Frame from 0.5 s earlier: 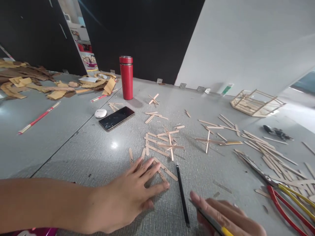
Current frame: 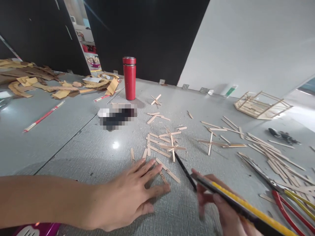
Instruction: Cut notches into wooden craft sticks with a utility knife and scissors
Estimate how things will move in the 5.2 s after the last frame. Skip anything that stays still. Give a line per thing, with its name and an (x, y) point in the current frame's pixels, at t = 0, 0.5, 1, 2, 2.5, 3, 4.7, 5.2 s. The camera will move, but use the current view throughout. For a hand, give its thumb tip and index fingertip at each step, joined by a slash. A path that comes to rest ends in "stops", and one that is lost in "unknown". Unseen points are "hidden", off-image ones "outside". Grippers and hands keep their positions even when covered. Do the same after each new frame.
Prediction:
yellow utility knife: (234, 208) (245, 193) (217, 199) (216, 195) (214, 194) hidden (212, 193) (212, 191)
black pen: (180, 180) (175, 159) stops
left hand: (153, 204)/(172, 188) (158, 207)/(175, 190) (157, 197)/(178, 185) (155, 202)/(177, 187) (155, 201)/(177, 185) (154, 201)/(173, 184) (146, 198)/(173, 184) (146, 197)/(173, 184)

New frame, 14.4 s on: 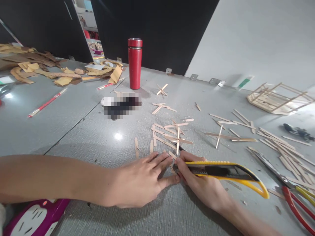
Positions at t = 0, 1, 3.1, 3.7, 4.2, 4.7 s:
yellow utility knife: hidden (223, 170) hidden hidden (267, 207) (232, 193)
marked wooden craft stick: (173, 171) (173, 171) (186, 189) (196, 196) (167, 181) (171, 178)
left hand: (151, 192)/(180, 176) (150, 190)/(179, 176) (193, 196)/(198, 203) (188, 206)/(204, 192) (163, 173)/(163, 179) (164, 205)/(181, 188)

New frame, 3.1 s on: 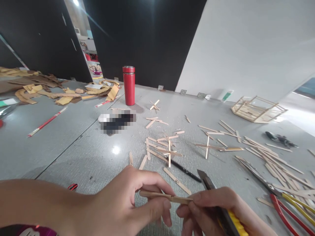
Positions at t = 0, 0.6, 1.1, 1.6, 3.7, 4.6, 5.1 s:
yellow utility knife: hidden hidden (232, 208) (213, 200) (201, 178) hidden hidden
marked wooden craft stick: (168, 197) (175, 201) (159, 194) (163, 191) (165, 189) (164, 187) (163, 187)
left hand: (173, 203)/(178, 210) (169, 211)/(181, 197) (155, 186)/(155, 192) (156, 219)/(172, 200) (134, 212)/(160, 209) (144, 209)/(171, 196) (145, 202)/(173, 193)

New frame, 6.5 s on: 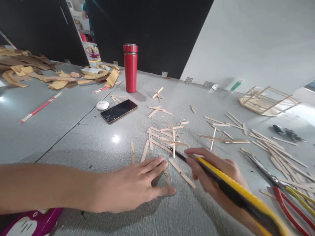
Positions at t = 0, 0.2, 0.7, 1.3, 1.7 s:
yellow utility knife: (234, 191) (221, 167) stops
thin yellowish pointed tool: (237, 141) (237, 141) (237, 141) (267, 142) (239, 154)
left hand: (140, 194)/(175, 190) (144, 194)/(176, 190) (158, 195)/(174, 187) (146, 191)/(172, 187) (133, 195)/(169, 193)
right hand: (192, 162)/(186, 160) (223, 155)/(203, 142) (250, 147)/(235, 142) (261, 138)/(252, 143) (238, 151)/(229, 152)

